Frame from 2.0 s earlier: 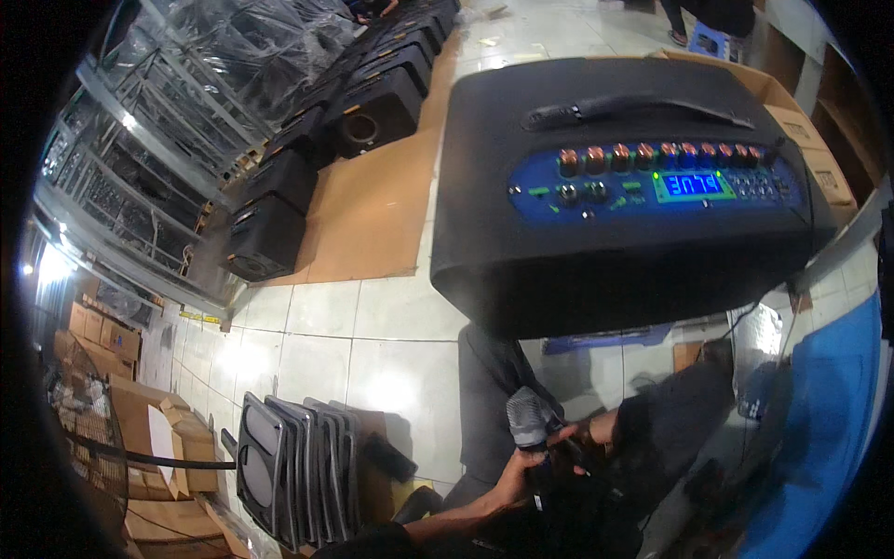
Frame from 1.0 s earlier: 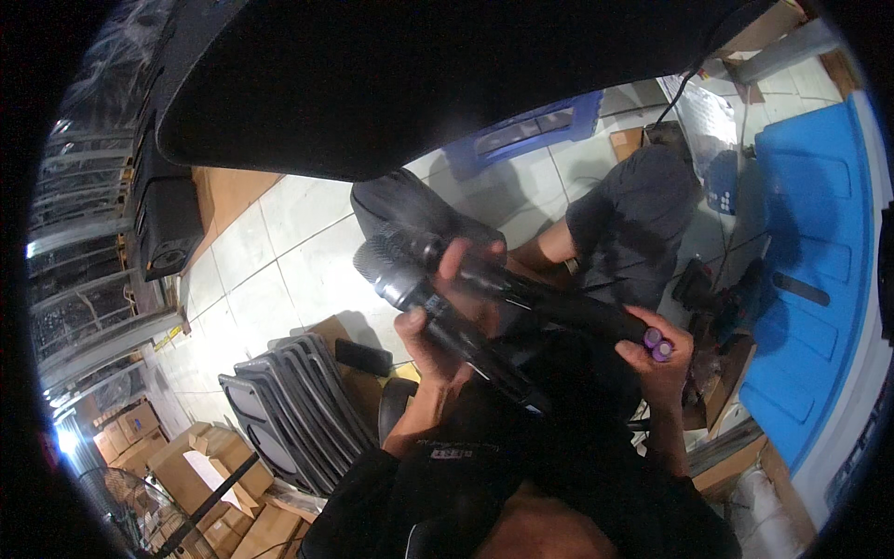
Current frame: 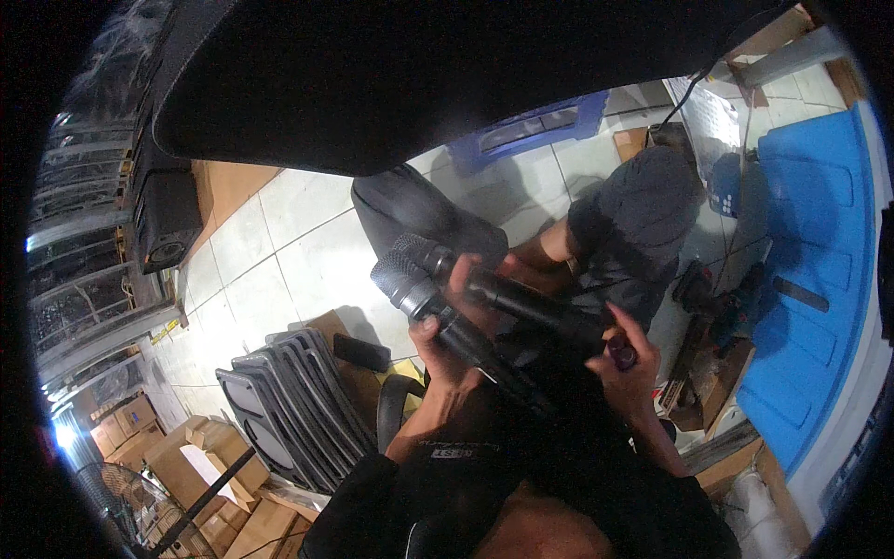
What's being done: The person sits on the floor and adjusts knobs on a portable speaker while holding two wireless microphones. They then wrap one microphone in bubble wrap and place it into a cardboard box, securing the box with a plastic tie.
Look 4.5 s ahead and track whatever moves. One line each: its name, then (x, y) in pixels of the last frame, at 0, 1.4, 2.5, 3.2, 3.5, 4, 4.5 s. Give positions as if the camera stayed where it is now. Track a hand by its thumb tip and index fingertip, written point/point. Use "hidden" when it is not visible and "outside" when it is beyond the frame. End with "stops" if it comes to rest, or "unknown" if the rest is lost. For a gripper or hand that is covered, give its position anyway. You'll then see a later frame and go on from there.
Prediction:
black wireless microphone with grey grille: (503, 293) (496, 306) (450, 265) (479, 271) (480, 285) (487, 287) (483, 292)
black wireless microphone with orange sticker: (461, 335) (466, 327) (488, 308) (499, 315) (497, 325) (509, 323) (502, 327)
purple batteries: (623, 356) hidden (693, 374) (618, 379) (630, 376) (627, 389) (601, 379)
left hand: (429, 322)/(478, 254) (427, 274)/(476, 246) (409, 274)/(462, 274) (440, 285)/(489, 277) (450, 318)/(503, 308) (459, 307)/(507, 306) (441, 306)/(490, 290)
right hand: (596, 341)/(601, 335) (675, 387)/(680, 383) (669, 357)/(672, 338) (587, 368)/(604, 338) (587, 379)/(601, 354) (597, 384)/(610, 355) (585, 385)/(602, 358)

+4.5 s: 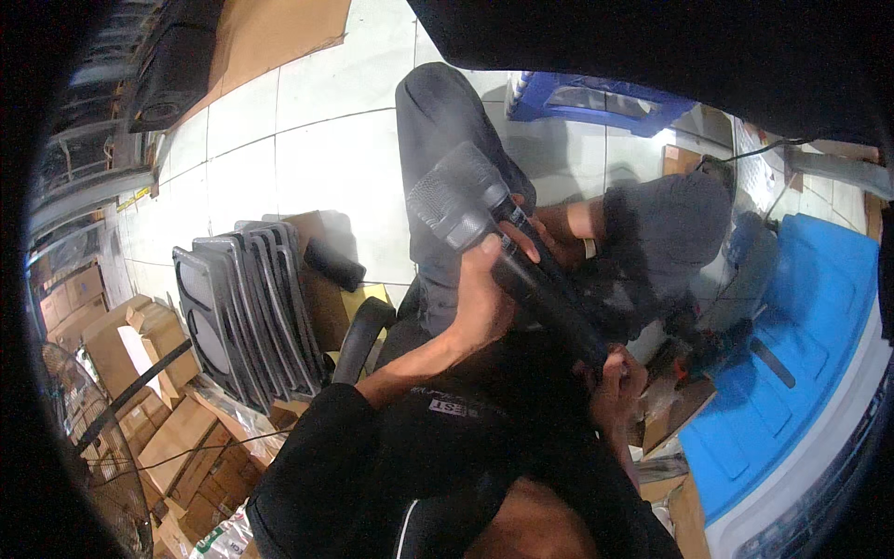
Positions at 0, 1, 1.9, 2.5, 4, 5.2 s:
black wireless microphone with grey grille: (531, 238) (463, 244) (451, 224) (478, 214) (510, 216) (513, 223)
black wireless microphone with orange sticker: (524, 282) (404, 315) (345, 326) (357, 319) (383, 264) (371, 266)
purple batteries: (599, 368) (555, 323) (533, 273) (549, 258) hidden hidden
left hand: (485, 237)/(531, 239) (370, 294)/(445, 319) (329, 322)/(371, 316) (341, 304)/(385, 306) (360, 254)/(391, 216) (394, 253)/(362, 240)
right hand: (581, 369)/(598, 347) (516, 359)/(513, 313) (499, 311)/(479, 271) (540, 294)/(484, 257) (580, 295)/(507, 271) (579, 295)/(508, 272)

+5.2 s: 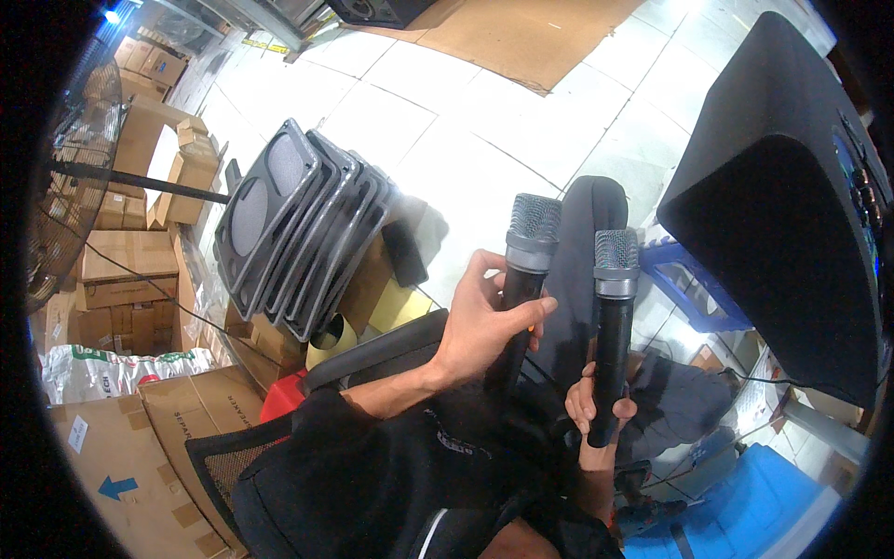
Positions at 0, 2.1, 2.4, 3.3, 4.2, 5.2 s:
black wireless microphone with grey grille: (610, 335) (584, 322) (595, 334) (619, 387) (584, 404) (596, 377)
black wireless microphone with orange sticker: (520, 296) (539, 352) (552, 334) (598, 385) (570, 373) (557, 344)
purple batteries: hidden (577, 402) (572, 399) hidden hidden (592, 463)
clear bubble wrap sleeve: hidden hidden (624, 550) (598, 542) (719, 404) (707, 343)
left hand: (552, 302)/(521, 273) (542, 355)/(571, 319) (565, 314)/(595, 290) (596, 383)/(633, 360) (570, 369)/(613, 364) (540, 356)/(581, 345)
right hand: (620, 409)/(583, 365) (554, 402)/(568, 380) (563, 397)/(575, 399) (576, 547)/(572, 552) (599, 456)/(609, 445) (553, 458)/(575, 430)

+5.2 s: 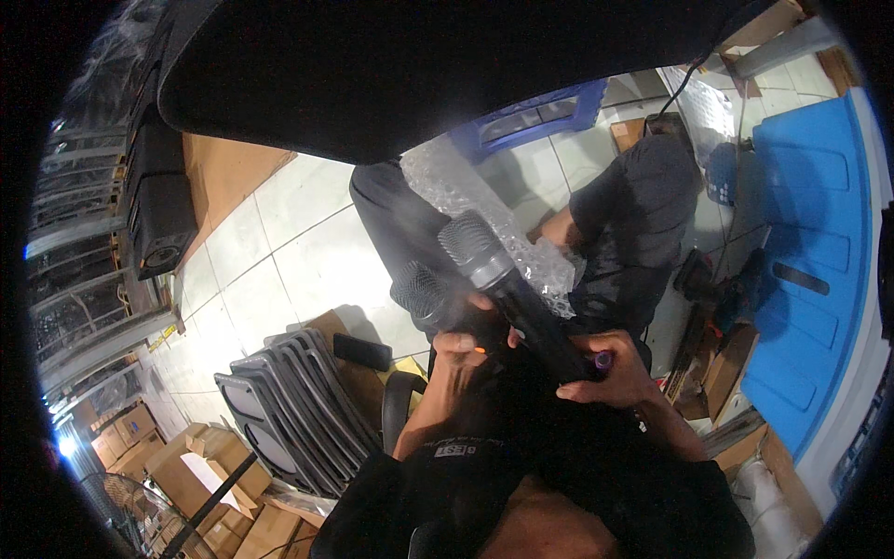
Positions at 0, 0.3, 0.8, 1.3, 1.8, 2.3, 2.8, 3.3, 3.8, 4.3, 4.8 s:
black wireless microphone with grey grille: (520, 300) (550, 321) (579, 359) (558, 362) (583, 332) (569, 303) (570, 303) (564, 312) (564, 307) (546, 255) (573, 253)
black wireless microphone with orange sticker: (454, 324) (467, 294) (450, 270) (465, 269) (491, 290) (497, 283) (498, 281) (503, 290) (497, 296) (501, 309) (538, 322)
purple batteries: (602, 361) (632, 370) (643, 403) (634, 403) (649, 385) (633, 376) (627, 378) (621, 381) (623, 367) (614, 309) (651, 303)
clear bubble wrap sleeve: (489, 217) (440, 205) (452, 224) (465, 221) (459, 218) (452, 205) (456, 197) (462, 207) (491, 212) (527, 229) (560, 237)
left hand: (453, 346)/(473, 300) (460, 281)/(471, 266) (478, 261)/(491, 250) (480, 258)/(494, 250) (478, 255)/(488, 246) (479, 250)/(489, 239) (495, 253)/(489, 241) (489, 254)/(488, 245) (516, 273)/(512, 261) (554, 315)/(542, 298) (583, 340)/(572, 316)
right hand: (557, 398)/(559, 351) (583, 409)/(590, 357) (607, 430)/(610, 392) (599, 435)/(595, 394) (610, 406)/(621, 386) (594, 394)/(608, 371) (587, 388)/(604, 354) (585, 385)/(602, 359) (585, 376)/(601, 342) (561, 334)/(595, 252) (614, 317)/(614, 295)

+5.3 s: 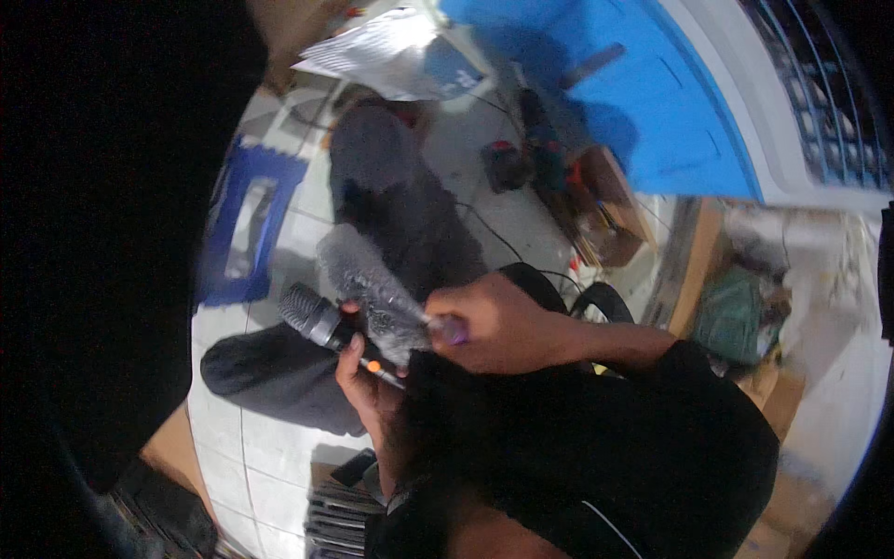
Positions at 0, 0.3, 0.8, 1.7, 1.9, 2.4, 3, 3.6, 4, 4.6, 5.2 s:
black wireless microphone with grey grille: (384, 293) (416, 292) (385, 258) (427, 290) stops
black wireless microphone with orange sticker: (352, 347) (365, 326) (366, 341) (388, 352) (371, 340) (335, 327) (297, 385) (323, 385) (321, 364) (334, 300) (329, 310)
purple batteries: (453, 331) (494, 322) hidden hidden hidden (609, 176) (404, 201) (396, 360) (403, 350) (408, 300) (407, 313)
clear bubble wrap sleeve: (377, 286) (413, 287) (384, 249) (431, 284) stops
clear bubble wrap sleeve: (598, 235) (598, 235) (598, 235) (595, 230) (609, 233) (433, 249) (299, 265) (296, 356) (273, 357) (278, 384) (283, 411)
left hand: (348, 337)/(356, 306) (385, 323)/(371, 293) (400, 348)/(382, 313) (383, 373)/(395, 329) (377, 360)/(384, 308) (386, 336)/(358, 285) (323, 361)/(298, 352) (306, 360)/(298, 361) (323, 369)/(302, 351) (316, 336)/(335, 335) (337, 334)/(334, 341)
right hand: (433, 339)/(437, 324) (471, 337)/(469, 317) (599, 236)/(606, 234) (605, 238)/(609, 232) (626, 243)/(631, 238) (577, 191)/(562, 181) (377, 154)/(372, 158) (392, 406)/(374, 365) (401, 400)/(384, 374) (391, 340)/(380, 293) (394, 358)/(384, 327)

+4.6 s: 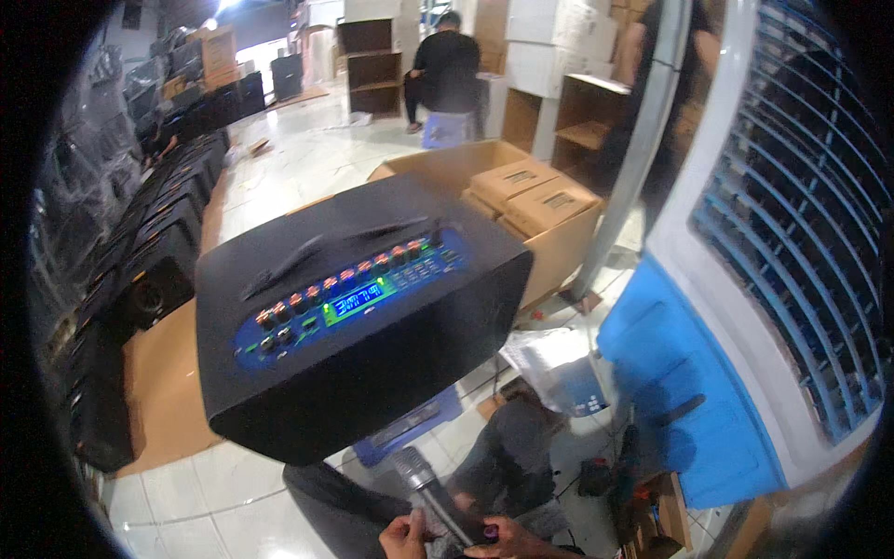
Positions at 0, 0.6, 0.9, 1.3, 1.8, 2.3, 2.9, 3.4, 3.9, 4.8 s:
black wireless microphone with orange sticker: (439, 503) (438, 506) (467, 491) (475, 531) (464, 535) (458, 527) (430, 551) outside (408, 554) (444, 551)
purple batteries: (490, 531) (491, 535) (521, 530) (539, 555) (521, 555) (514, 543) (504, 558) outside (652, 518) hidden
clear bubble wrap sleeve: (430, 519) (430, 526) (395, 483) (393, 489) (392, 485) (398, 492) (409, 541) outside (394, 556) (424, 553)
left hand: (419, 513)/(428, 522) (430, 522)/(421, 525) (392, 508)/(404, 498) (378, 496)/(400, 490) (398, 504)/(412, 500) (448, 549)/(456, 551) outside (428, 556)/(418, 546) (387, 552)/(358, 540) (448, 542)/(422, 536)
right hand: (465, 546)/(470, 518) (464, 555)/(466, 536) (491, 558)/(492, 540) outside outside outside/(482, 519) outside/(467, 558) outside (638, 518)/(641, 516) (636, 527)/(644, 522)

